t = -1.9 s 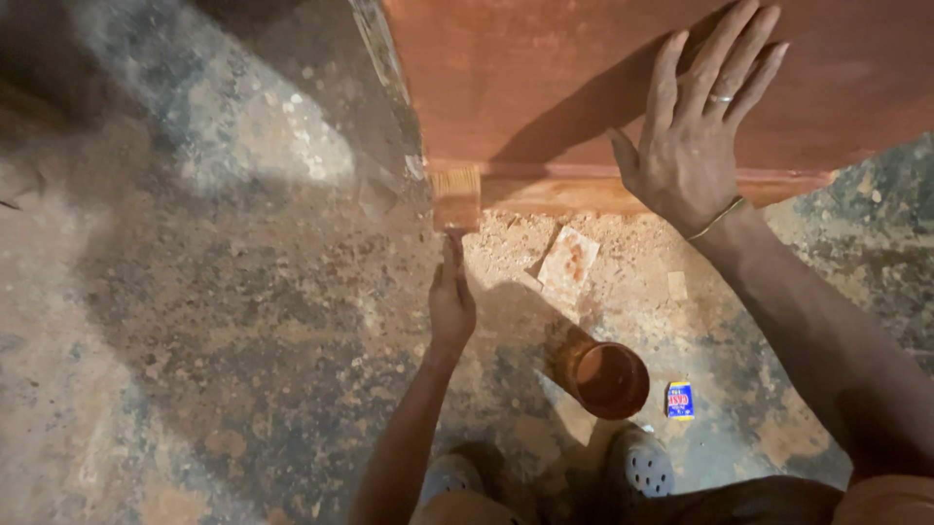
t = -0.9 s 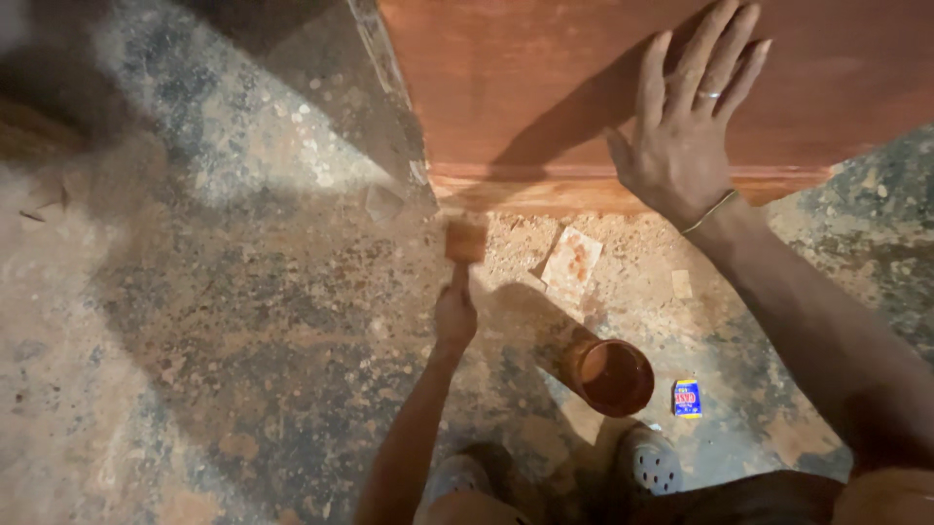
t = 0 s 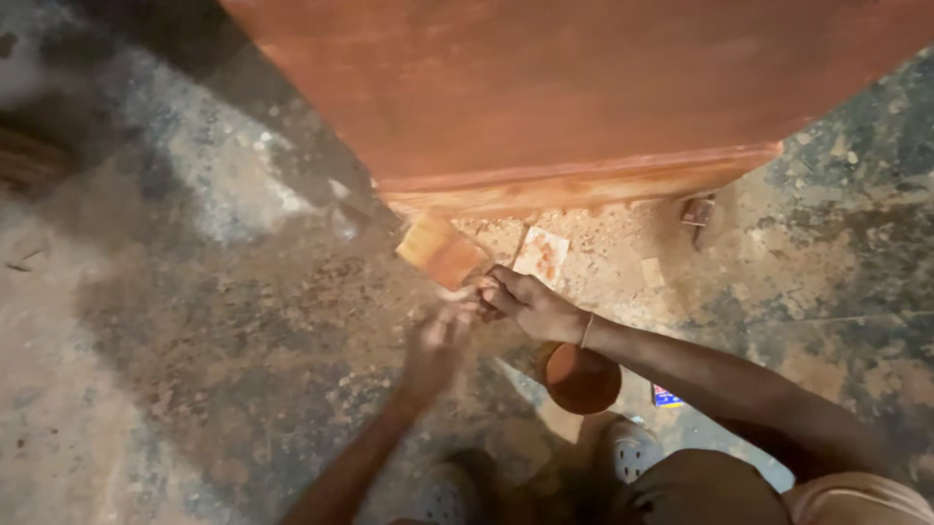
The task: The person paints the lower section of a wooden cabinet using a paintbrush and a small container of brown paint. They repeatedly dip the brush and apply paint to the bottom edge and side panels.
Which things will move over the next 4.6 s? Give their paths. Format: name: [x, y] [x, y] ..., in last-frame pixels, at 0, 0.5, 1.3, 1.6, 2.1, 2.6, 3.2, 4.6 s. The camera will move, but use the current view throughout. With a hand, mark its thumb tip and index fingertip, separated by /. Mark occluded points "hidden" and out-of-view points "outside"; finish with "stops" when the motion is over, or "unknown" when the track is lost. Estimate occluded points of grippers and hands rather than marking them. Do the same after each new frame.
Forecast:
wide wooden-handled paintbrush: [458, 267] [569, 205] [630, 187] [619, 216] [614, 197] [770, 207] [681, 166] [601, 219]
left hand: [461, 311]/[463, 297] [398, 195]/[360, 169] [402, 184]/[368, 163] [401, 184]/[370, 163] [406, 180]/[383, 169] [405, 182]/[381, 169] [404, 181]/[388, 173] [567, 354]/[556, 331]
right hand: [490, 292]/[477, 289] [576, 232]/[556, 248] [645, 234]/[617, 233] [630, 250]/[624, 235] [615, 265]/[617, 236] [725, 255]/[757, 225] [669, 236]/[677, 210] [620, 276]/[623, 237]

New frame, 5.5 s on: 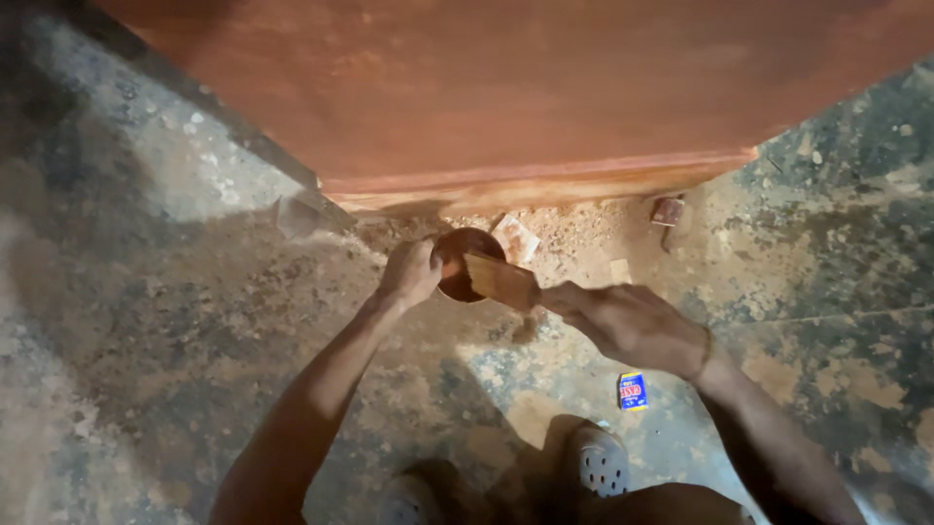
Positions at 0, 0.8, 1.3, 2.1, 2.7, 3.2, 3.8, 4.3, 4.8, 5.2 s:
wide wooden-handled paintbrush: [518, 290] [482, 275] [469, 206] [573, 74] [858, 101] [397, 176] [676, 146] [589, 172] [488, 181] [455, 191]
left hand: [440, 253]/[437, 252] [215, 119]/[232, 120] [193, 77]/outside [198, 52]/[230, 16] [225, 33]/[256, 2] [219, 21]/outside [207, 28]/outside [214, 39]/outside [218, 52]/[232, 7] [165, 41]/outside
right hand: [567, 320]/[535, 295] [503, 294]/[507, 274] [510, 255]/[492, 239] [557, 213]/[570, 131] [812, 195]/[833, 157] [447, 236]/[446, 189] [656, 206]/[671, 188] [586, 236]/[605, 201] [495, 248]/[502, 219] [461, 222]/[442, 153]

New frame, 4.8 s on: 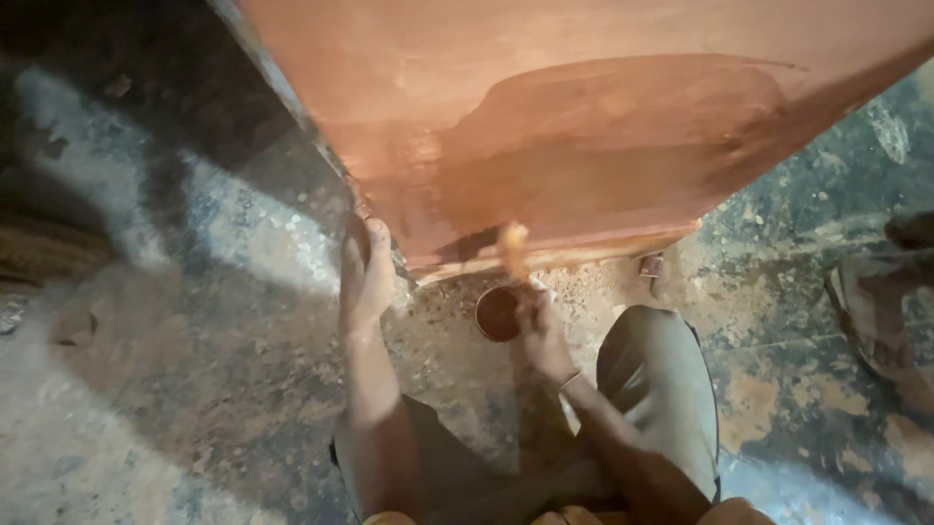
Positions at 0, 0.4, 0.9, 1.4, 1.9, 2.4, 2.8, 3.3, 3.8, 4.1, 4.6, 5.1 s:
wide wooden-handled paintbrush: [515, 262] [498, 275] [448, 179] [425, 222] [409, 188] [483, 178] [538, 128] [565, 188] [564, 205] [686, 199] [527, 246] [720, 219]
left hand: [375, 218]/[368, 185] [357, 220]/[351, 181] [342, 219]/[360, 178] [323, 232]/[348, 176] [311, 243]/[341, 169] [323, 226]/[355, 171] [351, 212]/[359, 173] [359, 203]/[357, 167] [377, 188]/[374, 165] [394, 177]/[356, 137] [363, 178]/[343, 151] [401, 191]/[320, 168]
right hand: [525, 311]/[528, 289] [502, 295]/[488, 252] [477, 277]/[473, 223] [464, 261]/[452, 237] [455, 288]/[436, 224] [532, 244]/[514, 203] [542, 236]/[591, 158] [596, 270]/[595, 212] [565, 269]/[579, 222] [667, 263]/[672, 242] [561, 295]/[559, 258] [691, 255]/[709, 241]

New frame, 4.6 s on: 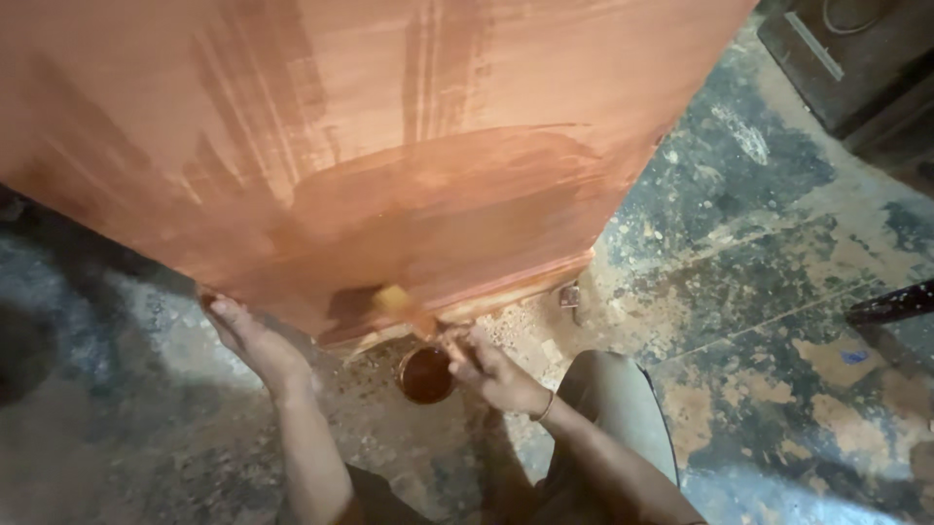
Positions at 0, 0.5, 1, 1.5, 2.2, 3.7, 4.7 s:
wide wooden-handled paintbrush: [423, 324] [600, 258] [588, 264] [447, 341] [470, 321] [585, 265] [458, 344]
left hand: [221, 309]/[210, 279] [269, 308]/[194, 298] [272, 313]/[209, 295] [272, 321]/[204, 295] [276, 322]/[208, 301] [270, 321]/[201, 301] [262, 321]/[219, 293]
right hand: [466, 364]/[457, 328] [582, 297]/[597, 280] [577, 306]/[587, 289] [490, 379]/[484, 356] [491, 377]/[509, 330] [570, 307]/[582, 287] [477, 382]/[466, 349]

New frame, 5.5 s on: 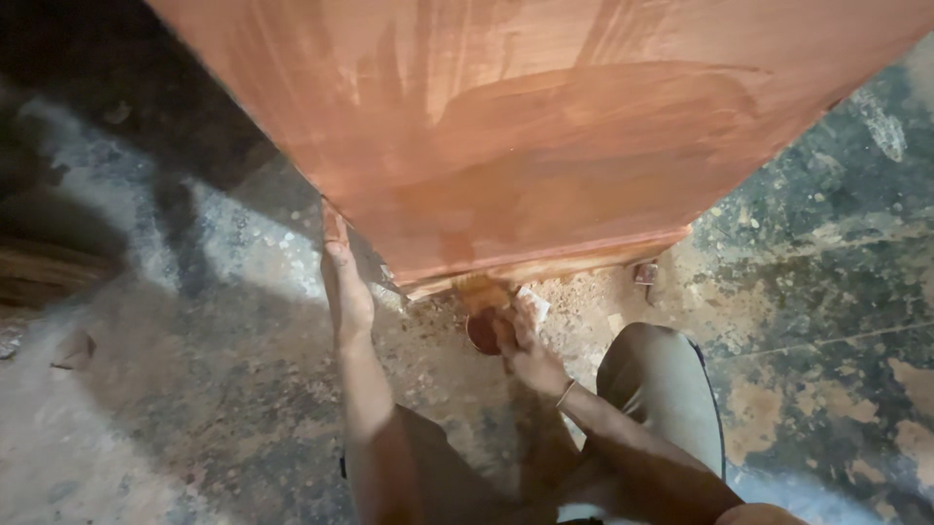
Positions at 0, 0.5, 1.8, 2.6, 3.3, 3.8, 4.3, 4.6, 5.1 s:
wide wooden-handled paintbrush: [489, 302] [494, 230] [430, 279] [427, 293] [430, 313] [432, 298] [504, 276] [419, 284] [558, 272]
left hand: [331, 248]/[326, 195] [337, 244]/[335, 197] [466, 315]/[445, 294] [459, 318]/[444, 302] [461, 316]/[447, 301] [450, 324]/[435, 306] [514, 326]/[507, 296] [453, 316]/[423, 298] [549, 329]/[545, 300]
right hand: [498, 334]/[497, 307] [506, 310]/[513, 268] [586, 248]/[629, 200] stops

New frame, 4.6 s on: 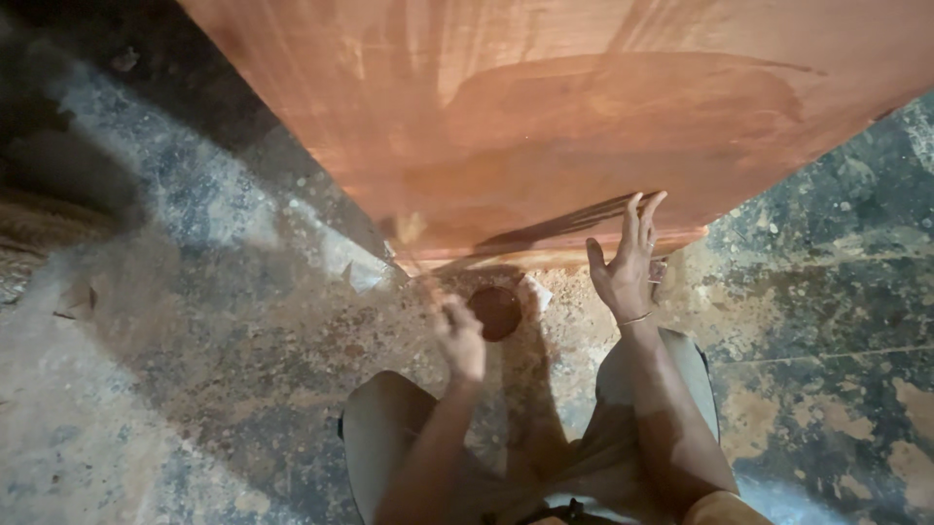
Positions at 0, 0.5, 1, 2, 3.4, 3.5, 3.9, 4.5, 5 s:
wide wooden-handled paintbrush: [420, 265] [562, 263] [404, 270] [567, 245] [465, 282] [443, 266] [350, 248] [377, 248] [502, 279]
left hand: [453, 299]/[424, 279] [548, 321]/[547, 291] [421, 289]/[403, 260] [550, 303]/[543, 259] [464, 316]/[455, 279] [445, 313]/[437, 273] [386, 301]/[348, 270] [396, 307]/[363, 268] [497, 308]/[485, 271]

